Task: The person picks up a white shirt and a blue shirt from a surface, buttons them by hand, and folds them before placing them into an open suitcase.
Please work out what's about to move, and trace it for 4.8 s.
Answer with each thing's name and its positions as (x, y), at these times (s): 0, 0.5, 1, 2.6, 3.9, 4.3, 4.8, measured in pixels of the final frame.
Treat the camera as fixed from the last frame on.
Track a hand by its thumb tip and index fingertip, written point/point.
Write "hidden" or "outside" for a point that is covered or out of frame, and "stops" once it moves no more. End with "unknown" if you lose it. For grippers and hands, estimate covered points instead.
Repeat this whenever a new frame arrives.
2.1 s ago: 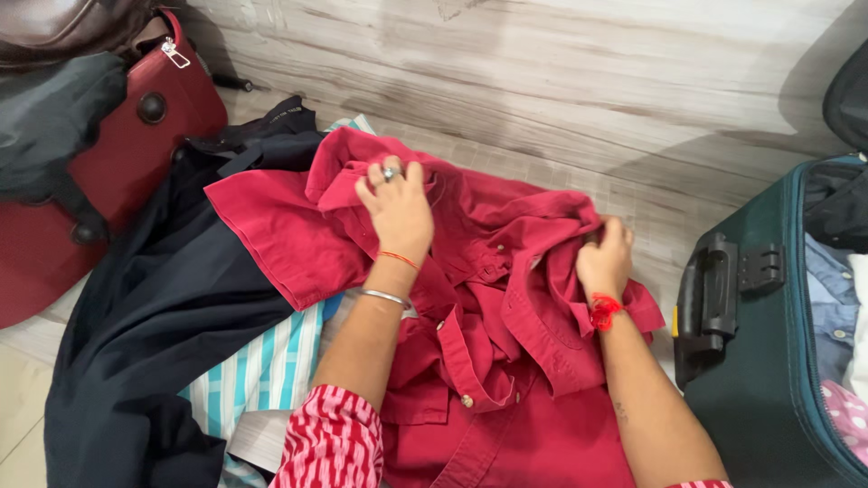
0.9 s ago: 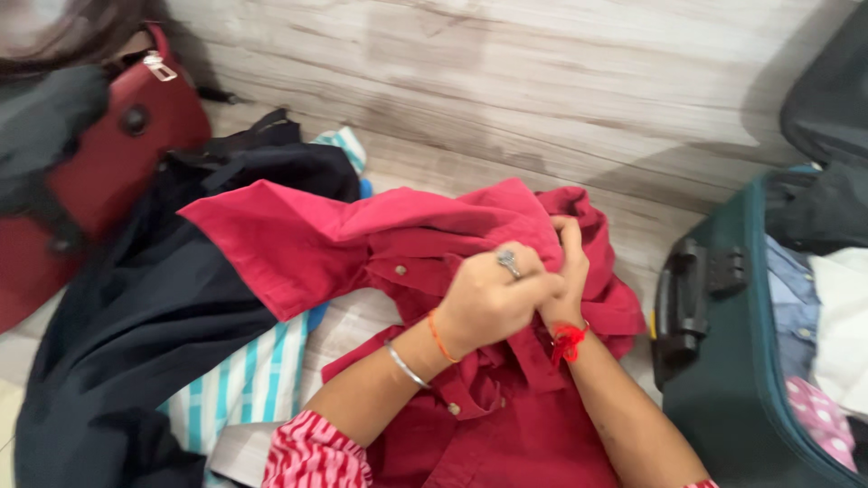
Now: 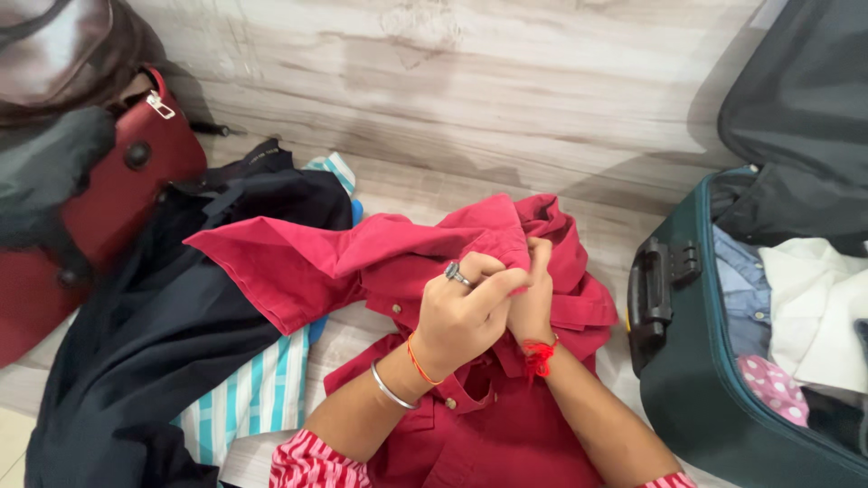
red button-up shirt: (468, 305) (466, 335) (486, 321) (563, 196) (626, 406) (371, 436) (110, 376)
left hand: (505, 283)/(521, 276) (423, 236)/(431, 219) (400, 240)/(391, 245) (453, 434)/(476, 396) outside/(466, 475) (366, 415)/(359, 302) outside
right hand: (498, 263)/(525, 243) (509, 258)/(518, 230) (647, 166)/(658, 175) outside/(866, 28) outside (613, 225)/(587, 187) (343, 124)/(329, 92)

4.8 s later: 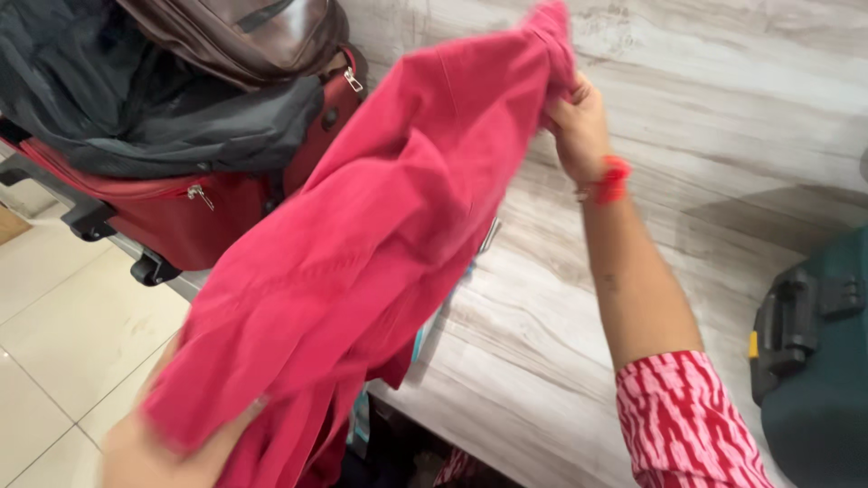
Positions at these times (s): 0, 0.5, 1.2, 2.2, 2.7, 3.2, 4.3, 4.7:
red button-up shirt: (359, 258) (401, 239) (467, 207) stops
white striped shirt with blue checked collar: outside outside outside outside outside (600, 297) (613, 298) (607, 304)
left hand: (288, 390)/(217, 319) (404, 296)/(393, 244) outside outside outside (567, 310)/(554, 314) (622, 314)/(617, 273) (621, 320)/(619, 279)
right hand: (544, 113)/(537, 86) (501, 288)/(514, 264) (580, 391)/(572, 336) (623, 409)/(625, 374) (633, 415)/(631, 380) (719, 369)/(745, 342) (648, 362)/(660, 341) (641, 297)/(668, 284)

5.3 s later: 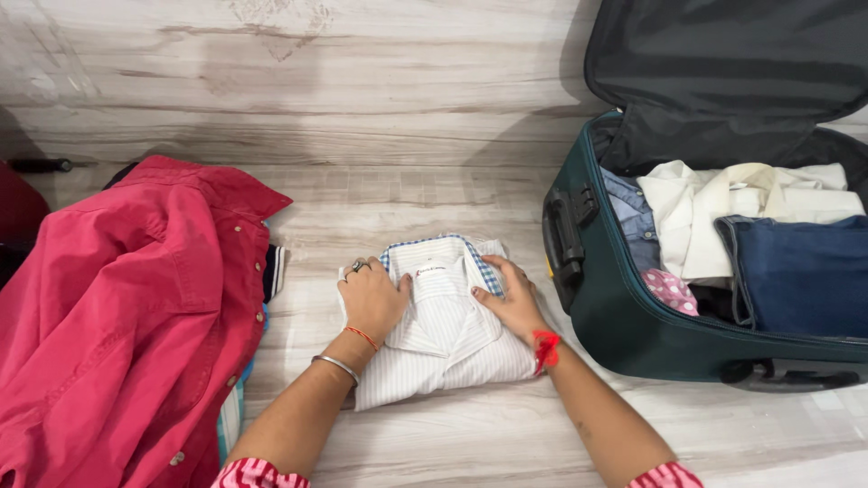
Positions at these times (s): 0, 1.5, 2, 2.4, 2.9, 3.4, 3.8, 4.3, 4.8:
white striped shirt with blue checked collar: (437, 323) (440, 323) (446, 315) (448, 307) (444, 303) (439, 308) (448, 332) (457, 328) (435, 338)
left hand: (408, 278)/(374, 266) (391, 341)/(404, 291) (424, 306)/(421, 287) (409, 279)/(405, 267) (402, 312)/(395, 298) (384, 333)/(364, 316) (391, 336)/(374, 331) (329, 312)/(348, 259) (389, 274)/(374, 236)
right hand: (475, 290)/(488, 259) (483, 274)/(504, 260) (483, 273)/(505, 262) (495, 284)/(503, 260) (507, 268)/(517, 254) (479, 281)/(514, 265) (506, 335)/(512, 306) (596, 272)/(596, 253) (480, 289)/(514, 243)

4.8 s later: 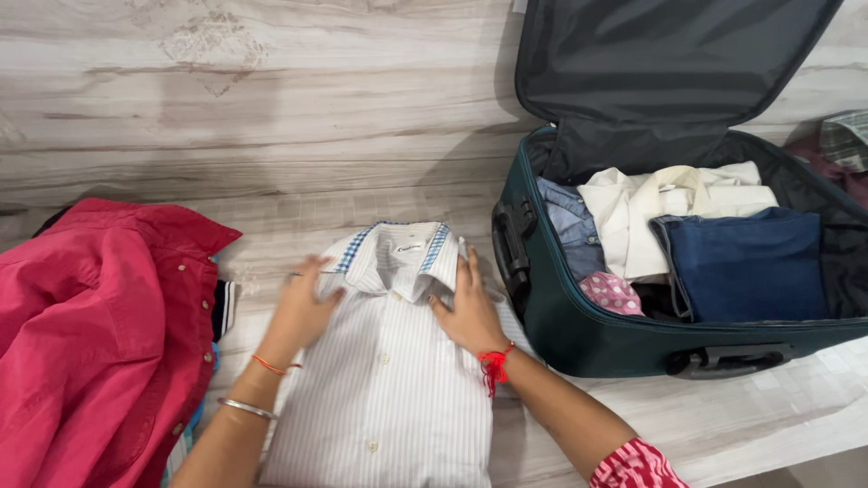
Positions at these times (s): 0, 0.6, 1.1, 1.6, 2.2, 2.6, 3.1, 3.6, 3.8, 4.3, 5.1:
white striped shirt with blue checked collar: (391, 355) (413, 350) (425, 358) (430, 363) (425, 356) (424, 357) (426, 355) (427, 351) (425, 353) (423, 353) (422, 346)
left hand: (340, 293)/(322, 256) (405, 323)/(391, 294) (409, 318)/(394, 301) (409, 314)/(418, 281) (408, 305)/(407, 286) (411, 302)/(414, 289) (412, 301)/(412, 290) (414, 300)/(412, 292) (412, 296)/(411, 291) (407, 298)/(404, 289) (398, 292)/(404, 289)
right hand: (433, 301)/(462, 253) (411, 314)/(404, 307) (414, 308)/(407, 294) (426, 308)/(425, 298) (422, 302)/(415, 293) (421, 300)/(423, 291) (424, 297)/(423, 288) (426, 294)/(423, 286) (425, 290)/(422, 285) (418, 296)/(415, 288) (415, 299)/(417, 292)

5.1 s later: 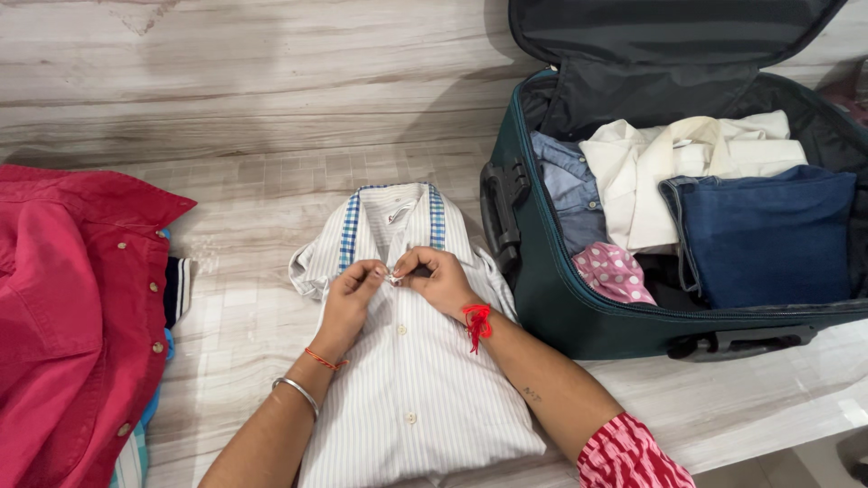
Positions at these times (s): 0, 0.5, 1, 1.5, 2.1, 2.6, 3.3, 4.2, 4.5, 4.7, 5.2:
white striped shirt with blue checked collar: (406, 332) (406, 325) (409, 324) (413, 324) (408, 319) (403, 320) (400, 316) (399, 316) (398, 318) (400, 317) (404, 312)
left hand: (378, 273)/(386, 270) (360, 266)/(354, 248) (398, 304)/(402, 290) (410, 306)/(408, 289) (394, 297)/(393, 291) (390, 298)/(390, 291) (389, 285)/(381, 270) (343, 251)/(342, 249) (349, 253)/(346, 251) (350, 265)/(343, 236) (389, 293)/(394, 276)
right hand: (397, 281)/(399, 274) (409, 270)/(407, 260) (429, 251)/(427, 245) (429, 255)/(419, 247) (408, 293)/(394, 274) (398, 293)/(401, 286) (397, 274)/(401, 269) (433, 254)/(421, 238) (390, 329)/(376, 302) (396, 314)/(391, 300) (402, 287)/(397, 277)

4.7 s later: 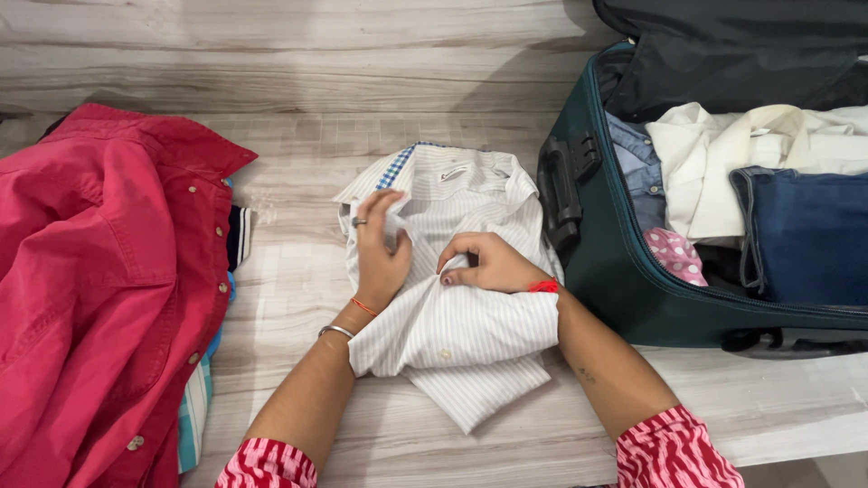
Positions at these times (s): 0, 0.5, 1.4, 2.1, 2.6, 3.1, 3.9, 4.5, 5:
white striped shirt with blue checked collar: (448, 286) (448, 283) (443, 280) (445, 280) (445, 281) (443, 283) (444, 283) (445, 288) (439, 314)
left hand: (403, 231)/(400, 201) (434, 263)/(441, 247) (434, 264)/(437, 251) (437, 262)/(439, 253) (437, 261)/(436, 250) (434, 262)/(431, 252) (430, 261)/(435, 252) (428, 249)/(430, 242) (378, 228)/(382, 207)
right hand: (444, 283)/(440, 269) (449, 258)/(444, 249) (448, 257)/(444, 247) (446, 256)/(443, 251) (447, 248)/(443, 243) (441, 253)/(438, 248) (445, 262)/(437, 252) (455, 299)/(448, 285) (539, 263)/(541, 245)

